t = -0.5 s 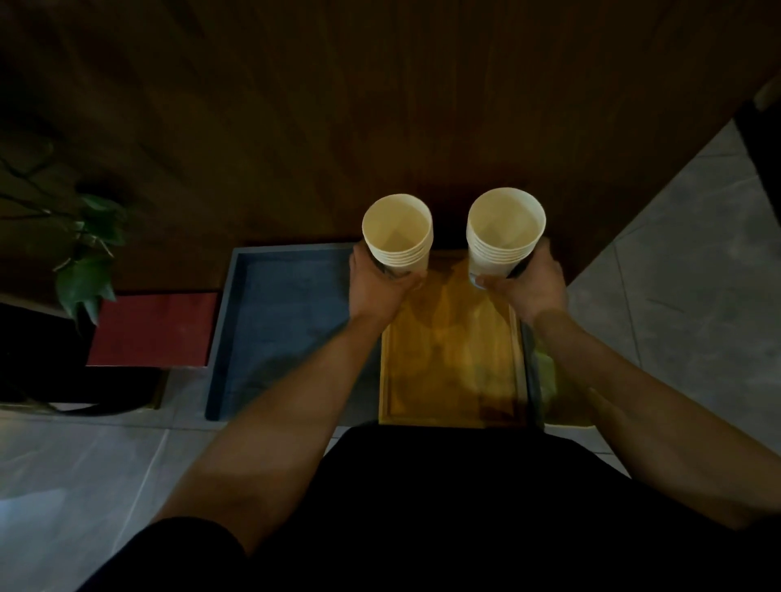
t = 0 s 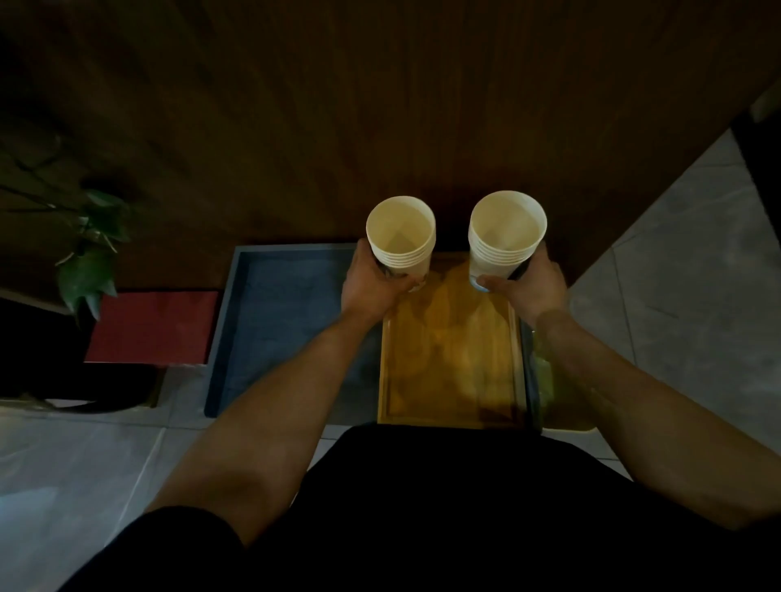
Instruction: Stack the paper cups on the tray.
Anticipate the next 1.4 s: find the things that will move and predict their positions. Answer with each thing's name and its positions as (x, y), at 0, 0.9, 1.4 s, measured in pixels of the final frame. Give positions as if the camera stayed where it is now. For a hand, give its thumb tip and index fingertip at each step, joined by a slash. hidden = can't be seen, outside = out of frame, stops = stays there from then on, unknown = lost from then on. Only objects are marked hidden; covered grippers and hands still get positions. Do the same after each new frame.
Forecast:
right hand: (476, 281)/(518, 239) (488, 279)/(517, 228) (491, 283)/(513, 227)

